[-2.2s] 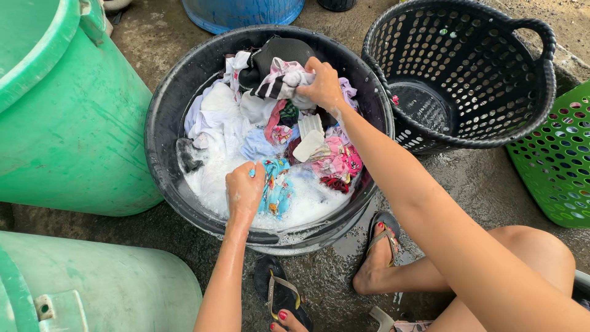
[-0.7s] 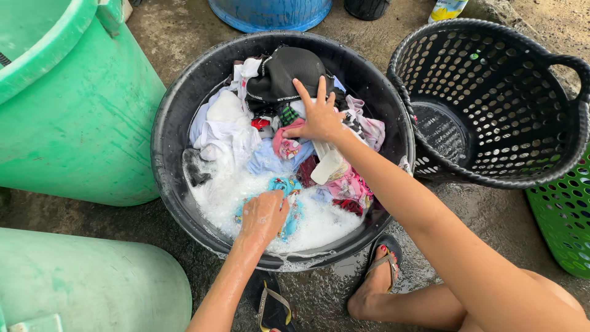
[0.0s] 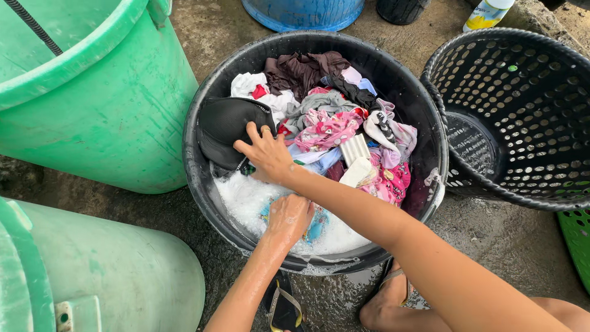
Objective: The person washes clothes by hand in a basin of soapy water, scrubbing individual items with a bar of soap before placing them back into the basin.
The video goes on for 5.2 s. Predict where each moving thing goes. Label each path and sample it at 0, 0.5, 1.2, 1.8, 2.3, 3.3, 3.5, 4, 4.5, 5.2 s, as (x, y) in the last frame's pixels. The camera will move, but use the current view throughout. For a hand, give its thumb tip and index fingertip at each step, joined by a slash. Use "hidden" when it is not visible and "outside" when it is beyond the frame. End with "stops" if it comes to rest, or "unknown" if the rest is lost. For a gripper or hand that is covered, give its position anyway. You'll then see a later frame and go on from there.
light blue cartoon-print underwear: (313, 221) (300, 200) (302, 208) (309, 215) (307, 217) (301, 217) (315, 223) (313, 214) (317, 218) (306, 215)
black padded bra: (234, 129) (242, 119) stops
pink patterned garment: (327, 129) (351, 126) (351, 133) stops
left hand: (311, 205)/(305, 207) (305, 199)/(291, 205) (295, 186)/(290, 183) (295, 194)/(293, 165) (265, 182)/(279, 172) (274, 172)/(286, 173) (277, 194)/(287, 192) (292, 163)/(293, 188) (276, 183)/(286, 179) (320, 207)/(323, 199)
right hand: (260, 169)/(244, 146) (307, 161)/(299, 131) (299, 207)/(294, 191) (241, 248)/(266, 237) (235, 217)/(265, 220) (261, 157)/(280, 177) (240, 231)/(270, 236) (317, 207)/(323, 195) (247, 233)/(267, 229) (230, 181)/(258, 175)

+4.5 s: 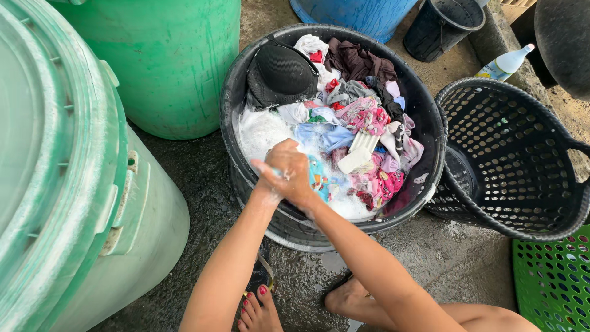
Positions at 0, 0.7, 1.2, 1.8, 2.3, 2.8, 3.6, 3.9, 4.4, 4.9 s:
light blue cartoon-print underwear: (315, 177) (307, 173) (286, 114) (269, 137) (283, 149) (274, 138) (307, 141) (291, 132) (305, 115) (296, 165)
white bar of soap: (354, 160) (354, 160) (334, 161) hidden hidden hidden hidden hidden hidden (359, 110)
left hand: (286, 143)/(294, 143) (316, 177)/(319, 172) (285, 102)/(294, 98) (264, 125)/(272, 116) (259, 125)/(275, 118) (273, 145)/(285, 147) (296, 155)/(306, 146) (282, 143)/(295, 130) (288, 114)/(313, 96) (289, 141)/(291, 141)
right hand: (259, 166)/(273, 172) (265, 112)/(285, 119) (338, 171)/(334, 158) (294, 160)/(291, 157) (269, 119)/(269, 104) (295, 110)/(292, 105) (316, 125)/(305, 124) (305, 122)/(301, 112) (325, 146)/(313, 132) (245, 158)/(251, 154)

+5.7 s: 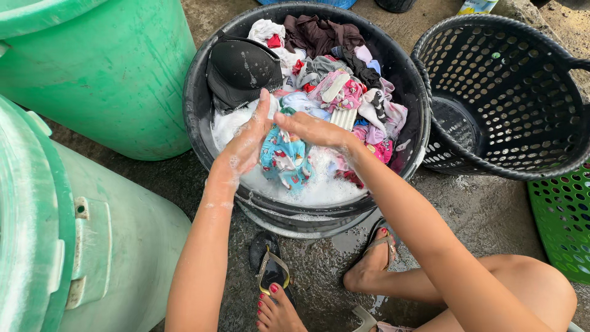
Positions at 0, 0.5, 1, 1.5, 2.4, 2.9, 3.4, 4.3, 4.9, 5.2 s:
light blue cartoon-print underwear: (286, 157) (276, 170) (296, 164) (303, 145) (294, 167) (307, 131) (299, 159) (270, 117) (283, 155) (271, 147)
left hand: (263, 100)/(293, 136) (259, 137)/(273, 131) (267, 132)/(274, 134) (269, 110)/(279, 127) (266, 121)/(273, 129) (268, 107)/(277, 112) (261, 121)/(267, 122) (210, 88)/(261, 81) (263, 129)/(266, 124) (243, 118)/(259, 117)
right hand: (273, 146)/(284, 146) (215, 189)/(242, 186) (230, 162)/(259, 170) (334, 116)/(327, 119) (257, 104)/(273, 121) (344, 68)/(324, 82) (236, 146)/(256, 143) (319, 110)/(307, 111) (246, 118)/(264, 132) (255, 104)/(272, 116)

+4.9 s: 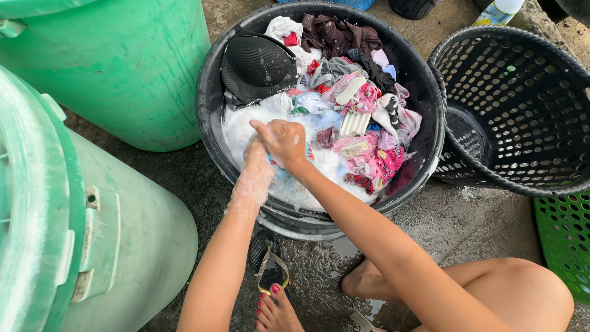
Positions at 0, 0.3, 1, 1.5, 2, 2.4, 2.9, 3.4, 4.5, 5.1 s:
light blue cartoon-print underwear: (288, 164) (276, 156) (279, 152) (276, 160) (274, 117) (269, 132) (282, 136) (311, 141) stops
left hand: (269, 136)/(272, 131) (250, 123)/(266, 123) (281, 127)/(273, 127) (255, 133)/(274, 131) (237, 72)/(285, 79) (214, 98)/(275, 104) (234, 100)/(263, 109) (300, 135)/(295, 123) (291, 108)/(280, 102) (262, 88)/(270, 83)
right hand: (254, 124)/(271, 140) (264, 110)/(281, 123) (299, 136)/(304, 135) (260, 119)/(275, 136) (296, 149)/(296, 122) (317, 119)/(310, 123) (353, 100)/(349, 107) (328, 97)/(328, 101) (364, 133)/(338, 94) (371, 131)/(347, 124)

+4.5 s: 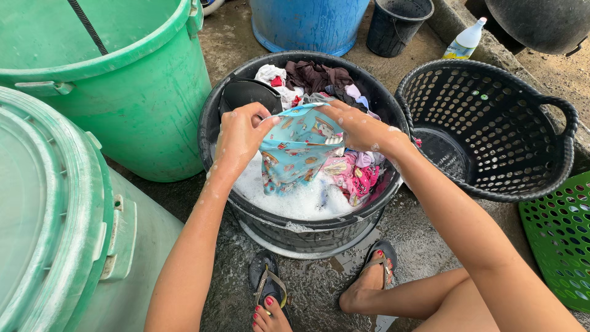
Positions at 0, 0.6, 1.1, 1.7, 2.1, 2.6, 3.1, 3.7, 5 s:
light blue cartoon-print underwear: (297, 146) (293, 148) (288, 162) (276, 175) (278, 190) (285, 182) (269, 187) (286, 162) (270, 173)
left hand: (274, 123)/(265, 119) (250, 109)/(256, 104) (258, 140)/(268, 142) (251, 149)/(252, 160) (249, 150)/(258, 154) (250, 152)/(264, 156) (253, 141)/(262, 150) (276, 149)/(286, 152) (253, 153)/(261, 148)
right hand: (340, 142)/(314, 111) (342, 138)/(322, 134) (305, 114)/(297, 119) (225, 172)/(245, 177) (263, 165)/(272, 164) (223, 167)/(248, 181) (242, 141)/(256, 156) (288, 144)/(293, 155) (220, 179)/(238, 185)

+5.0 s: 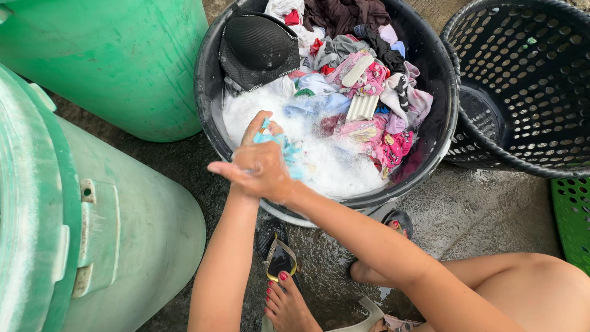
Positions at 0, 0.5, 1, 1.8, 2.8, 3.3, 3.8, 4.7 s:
light blue cartoon-print underwear: (284, 152) (287, 146) (294, 143) (295, 130) (275, 122) (279, 147) (288, 146) (287, 126)
left hand: (263, 127)/(272, 121) (255, 118)/(244, 104) (299, 116)/(289, 128) (235, 89)/(268, 95) (238, 85)/(273, 85) (257, 107)/(276, 100) (263, 127)/(276, 122) (195, 106)/(266, 99)
right hand: (227, 161)/(247, 168) (301, 110)/(300, 120) (288, 87)/(285, 92) (349, 74)/(323, 73) (334, 83)/(319, 96) (268, 135)/(271, 138) (251, 127)/(263, 136) (347, 118)/(328, 89)

